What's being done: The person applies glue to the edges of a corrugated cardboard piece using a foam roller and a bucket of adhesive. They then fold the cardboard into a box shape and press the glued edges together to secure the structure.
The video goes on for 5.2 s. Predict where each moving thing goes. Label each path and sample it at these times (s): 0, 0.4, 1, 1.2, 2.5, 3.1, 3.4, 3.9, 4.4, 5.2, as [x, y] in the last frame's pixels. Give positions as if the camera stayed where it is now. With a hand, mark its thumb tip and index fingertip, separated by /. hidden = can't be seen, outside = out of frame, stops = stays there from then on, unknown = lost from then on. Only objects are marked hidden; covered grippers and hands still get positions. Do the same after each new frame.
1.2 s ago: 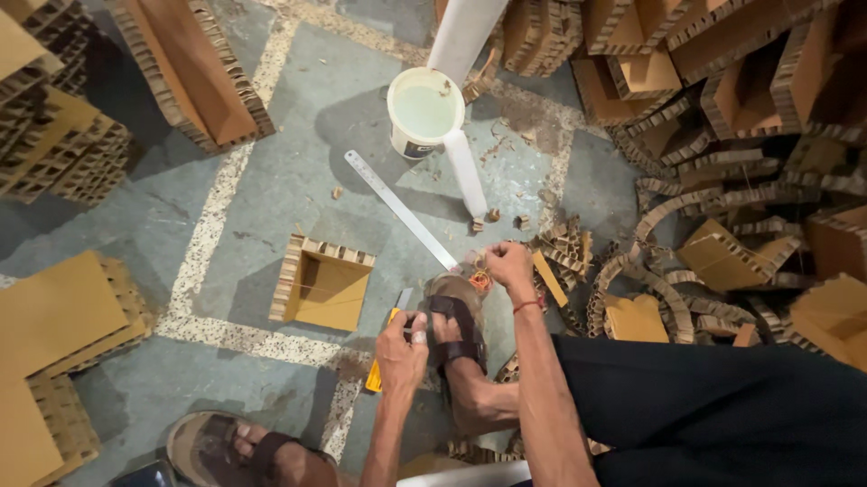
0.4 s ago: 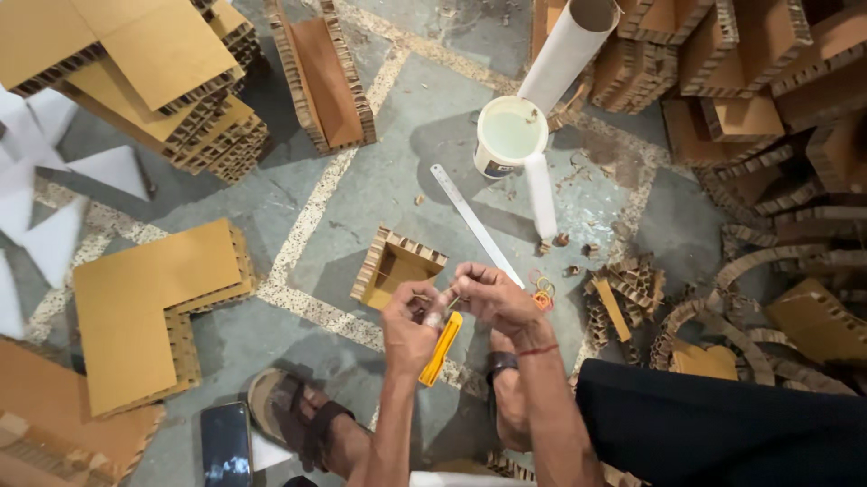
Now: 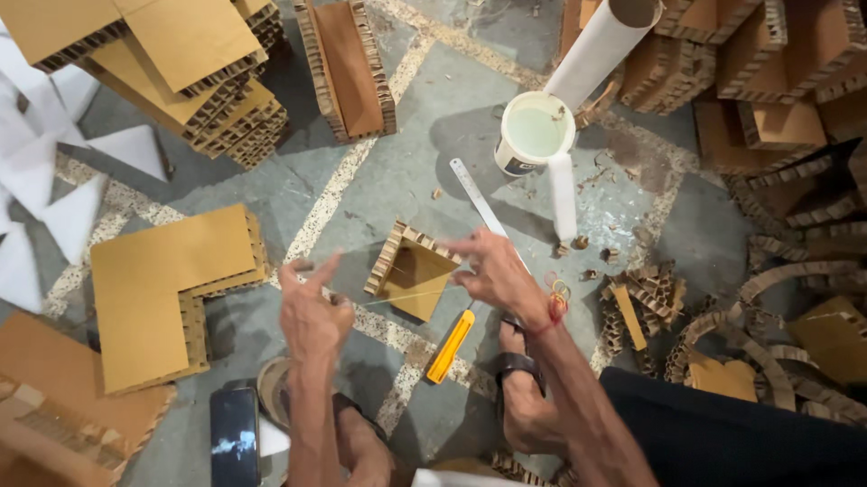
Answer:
honeycomb cardboard corner box: [413, 271] [413, 271] [413, 271] [413, 271] [411, 274] [411, 275] [411, 274] [412, 274] [411, 276] [485, 196]
thin rubber band: [386, 280] [393, 251] [408, 261] [413, 270] [411, 283] [411, 285] [411, 284] [412, 284] [411, 285] [492, 209]
left hand: [333, 302]/[336, 252] [349, 303]/[342, 235] [375, 306]/[362, 245] [381, 302]/[369, 244] [372, 278]/[362, 269] [374, 280]/[361, 264] [374, 280]/[362, 265] [375, 278]/[362, 263] [373, 279]/[362, 264] [344, 267]/[342, 259]
right hand: [454, 281]/[440, 246] [455, 278]/[436, 194] [463, 281]/[436, 215] [468, 290]/[440, 223] [438, 268]/[441, 247] [439, 269]/[444, 252] [439, 268]/[444, 252] [439, 267]/[445, 254] [438, 269]/[444, 254] [533, 211]/[521, 207]

